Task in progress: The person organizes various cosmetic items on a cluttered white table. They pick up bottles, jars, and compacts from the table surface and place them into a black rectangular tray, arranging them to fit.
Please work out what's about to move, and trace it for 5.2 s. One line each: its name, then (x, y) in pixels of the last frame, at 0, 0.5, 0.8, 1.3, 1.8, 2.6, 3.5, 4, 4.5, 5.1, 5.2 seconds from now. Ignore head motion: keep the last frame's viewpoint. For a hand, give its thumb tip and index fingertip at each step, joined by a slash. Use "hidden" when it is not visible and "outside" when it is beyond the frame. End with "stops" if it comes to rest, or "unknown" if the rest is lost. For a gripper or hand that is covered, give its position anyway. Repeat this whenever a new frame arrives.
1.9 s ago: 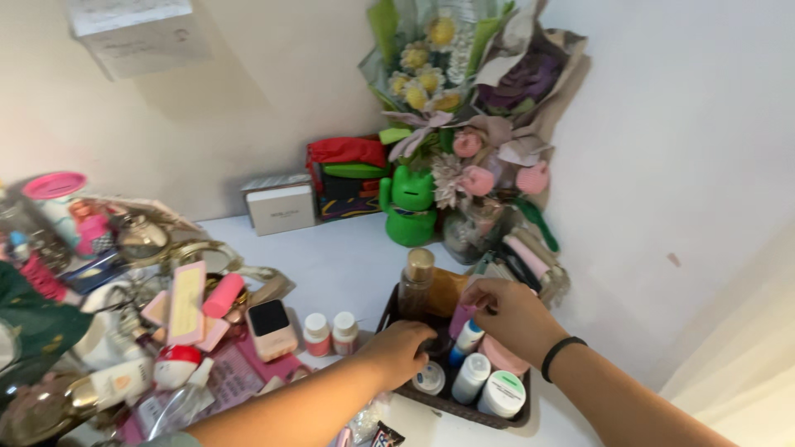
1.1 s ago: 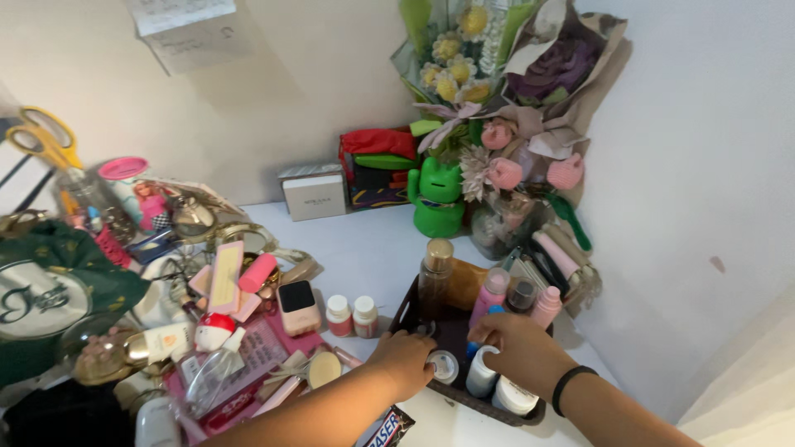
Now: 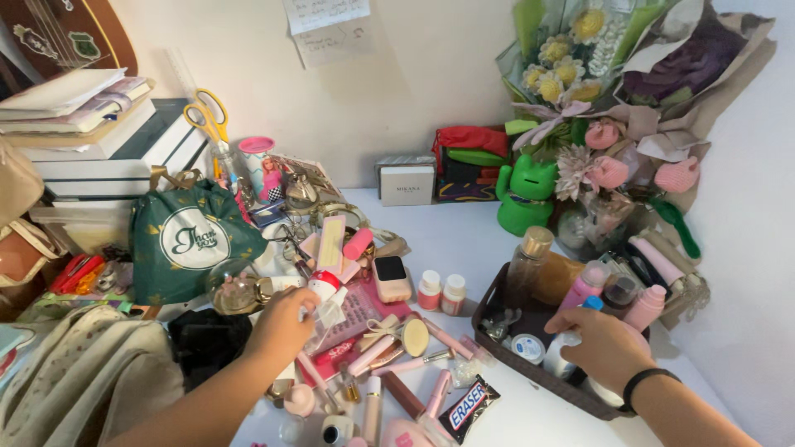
white bottle with gold cap: (282, 379) (241, 401) (242, 387) (255, 338) (280, 298) (291, 239) (579, 284) (690, 298) (687, 293) stops
white bottle with gold cap and orange logo: (281, 287) (281, 287) (281, 287) (281, 287) (268, 278) (319, 230) hidden hidden hidden hidden hidden
white bottle with blue cap: (589, 309) (589, 309) (589, 309) (589, 309) (589, 309) (589, 309) (589, 304) (589, 301) (566, 285) (573, 280) (572, 274)
left hand: (310, 318)/(313, 301) (277, 379)/(286, 335) (261, 398)/(270, 346) (270, 337)/(262, 317) (285, 278)/(284, 277) (323, 244)/(299, 222) (556, 266)/(549, 257) (579, 319)/(589, 319) (565, 305)/(567, 294) (566, 307)/(561, 286) (572, 322)/(566, 301)
right hand: (564, 354)/(555, 333) (562, 360)/(549, 341) (556, 347)/(547, 330) (516, 315)/(511, 298) (531, 329)/(525, 311) (505, 329)/(502, 304) (574, 296)/(555, 294) (690, 304)/(675, 308) (683, 299)/(664, 302) (676, 300)/(661, 303) (672, 301)/(659, 301)

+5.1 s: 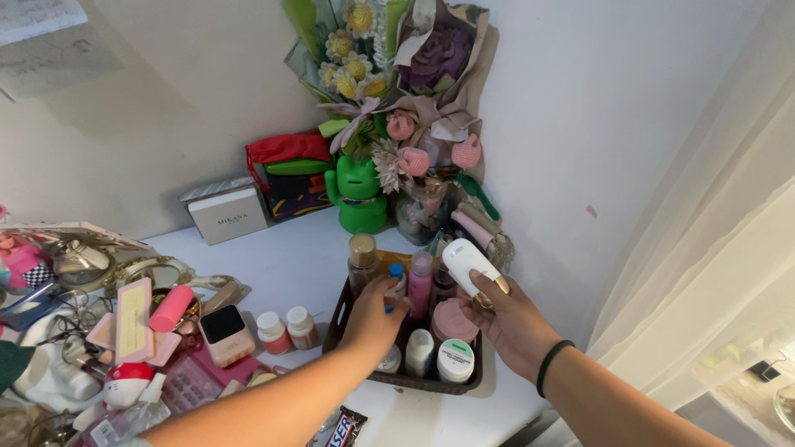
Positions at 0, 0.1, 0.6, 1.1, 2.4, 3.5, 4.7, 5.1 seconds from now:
white bottle with gold cap: (473, 271) (471, 272) (463, 275) (462, 277) (467, 281) (411, 315) (404, 332) (399, 336)
white bottle with gold cap and orange logo: hidden hidden hidden hidden hidden (422, 296) (406, 301) (411, 288)
small white bottle with clear cap: (419, 351) (419, 351) (404, 325) (397, 310) (388, 298) stops
left hand: (404, 303)/(398, 283) (410, 318)/(403, 298) (407, 329)/(397, 299) (386, 313)/(402, 287) (481, 367)/(450, 366) (390, 338)/(380, 310) (403, 341)/(397, 319) (389, 346)/(384, 326)
right hand: (476, 273)/(472, 276) (474, 275)/(470, 274) (468, 280)/(463, 279) (466, 280)/(463, 280) (471, 284)/(469, 286) (415, 334)/(413, 295) (406, 312)/(401, 294) (428, 269)/(429, 257)

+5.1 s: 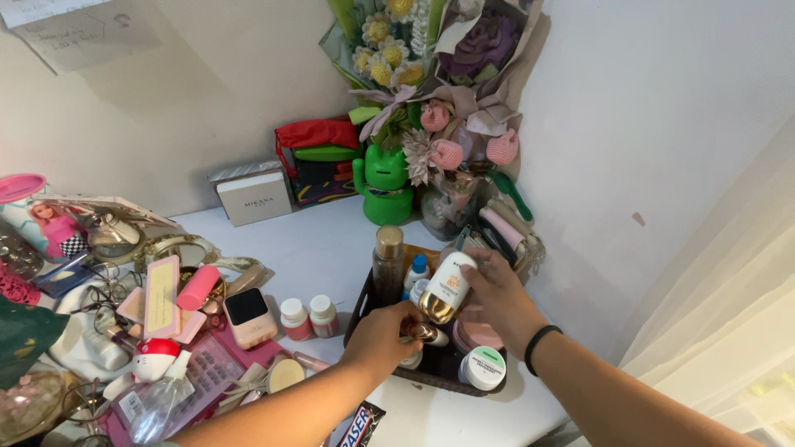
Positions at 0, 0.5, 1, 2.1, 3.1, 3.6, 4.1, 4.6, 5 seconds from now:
white bottle with gold cap and orange logo: (447, 287) (444, 305) (459, 302) (453, 298) (455, 312) stops
pink pill bottle with white cap: (294, 319) (294, 319) (294, 319) (294, 319) (292, 300) (291, 289) (410, 325) stops
left hand: (421, 344)/(417, 323) (432, 338)/(427, 313) (440, 325)/(435, 302) (433, 337)/(427, 319) (310, 315)/(320, 282) (300, 297)/(280, 275) (409, 333)/(406, 306) (414, 320)/(417, 295) (407, 327)/(414, 301)
right hand: (467, 270)/(467, 256) (450, 299)/(439, 296) (458, 310)/(453, 292) (452, 300)/(456, 294) (448, 326)/(438, 305) (450, 323)/(443, 308) (453, 324)/(445, 308) (454, 324)/(444, 309) (455, 325)/(440, 303)

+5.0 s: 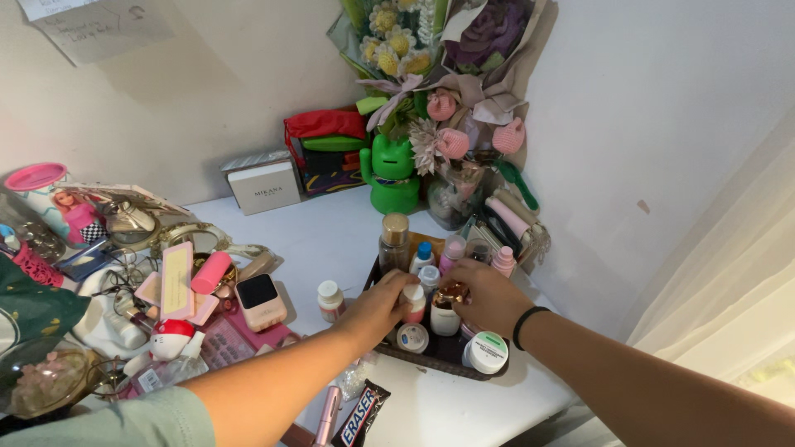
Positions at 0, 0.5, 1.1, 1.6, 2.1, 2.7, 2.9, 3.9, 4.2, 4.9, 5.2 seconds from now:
white bottle with gold cap: (445, 312) (441, 321) (443, 338) (435, 319) (427, 300) (449, 319) stops
pink pill bottle with white cap: (412, 303) (404, 304) (404, 304) (404, 304) (404, 304) (410, 303) (407, 303) (395, 293) stops
pale pink pill bottle with white cap: (330, 299) (330, 299) (330, 299) (330, 299) (330, 299) (330, 299) (330, 299) (330, 299) (358, 301) (422, 305) (413, 303)
left hand: (409, 308)/(416, 283) (381, 300)/(389, 273) (382, 317)/(379, 313) (361, 322)/(363, 317) (374, 309)/(383, 303) (386, 325)/(382, 314) (385, 321)/(389, 306) (389, 299)/(383, 284) (344, 306)/(344, 279) (424, 311)/(435, 279) (409, 314)/(421, 289)
right hand: (456, 306)/(442, 286) (450, 316)/(433, 290) (441, 329)/(444, 319) (435, 335)/(439, 326) (429, 323)/(429, 281) (450, 330)/(443, 306) (455, 329)/(448, 304) (459, 317)/(444, 298) stops

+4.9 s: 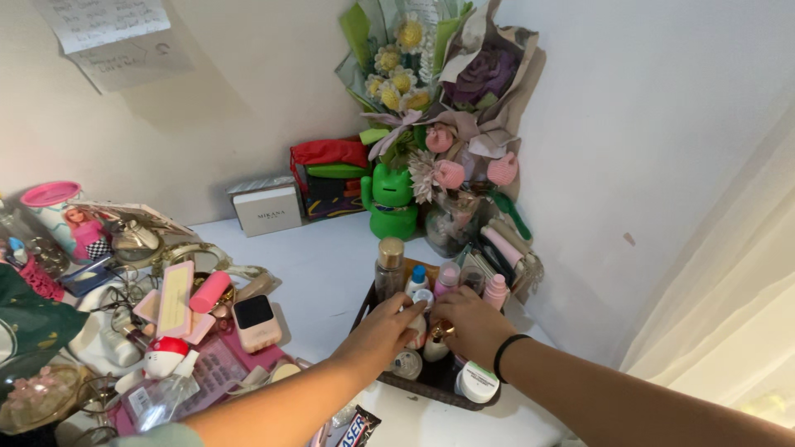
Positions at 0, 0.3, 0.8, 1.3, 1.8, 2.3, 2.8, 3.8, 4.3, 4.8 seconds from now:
white bottle with gold cap: (437, 343) (438, 342) (437, 340) (434, 337) (432, 341) (427, 336) (417, 338) stops
red and white figurine: (166, 356) (166, 356) (166, 356) (166, 356) (166, 356) (166, 356) (166, 356) (176, 351) (176, 343) (141, 346)
glass dome with pink flowers: (41, 395) (41, 395) (41, 395) (41, 395) (41, 395) (24, 395) (20, 395) (4, 394) stops
left hand: (415, 334)/(427, 302) (401, 337)/(413, 312) (392, 336)/(402, 304) (377, 345)/(380, 310) (198, 365)/(198, 342) (136, 372)/(142, 346) (140, 364)/(141, 352) (173, 370)/(160, 335) (181, 359)/(150, 340) (130, 347)/(112, 312)
right hand: (450, 343)/(435, 322) (451, 342)/(436, 324) (450, 338)/(436, 321) (445, 335)/(431, 312) (440, 335)/(428, 315) (431, 329)/(425, 311) (432, 328)/(425, 313) (436, 337)/(426, 313) (401, 340)/(396, 314) (413, 348)/(407, 321)

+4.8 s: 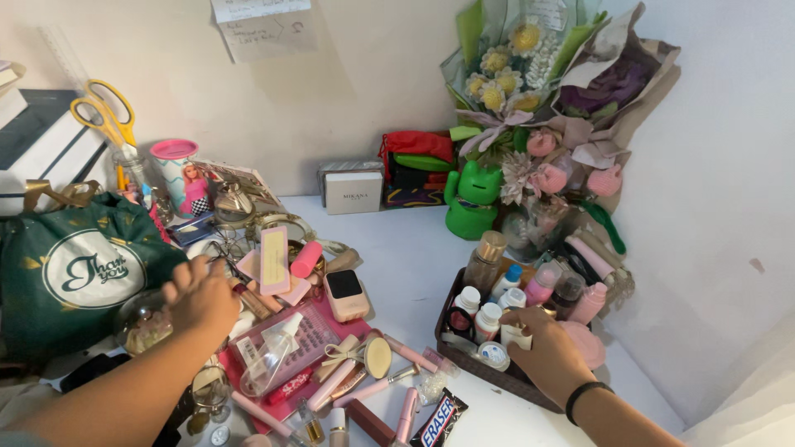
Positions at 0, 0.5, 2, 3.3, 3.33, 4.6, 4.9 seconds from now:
white bottle with gold cap: (514, 334) (515, 336) (550, 345) hidden hidden (531, 336) (531, 336)
white jar with green label: hidden hidden (594, 387) (569, 389) stops
bright pink cylindrical tube: (306, 258) (308, 255) (557, 372) stops
red and white figurine: (240, 300) (211, 296) stops
round pink jar: (584, 344) (584, 344) (584, 344) (579, 348) (580, 347) (505, 289) (413, 296)
left hand: (235, 299)/(223, 264) (312, 277)/(296, 253) (537, 349)/(567, 325) (576, 354)/(562, 345) (576, 356)/(561, 347) (488, 281)/(486, 285) (397, 291)/(406, 299)
right hand: (512, 348)/(505, 320) (527, 351)/(523, 328) (599, 404)/(611, 369) (573, 353)/(587, 354) (574, 354)/(588, 351) (590, 301)/(573, 306) (575, 357)/(580, 343)

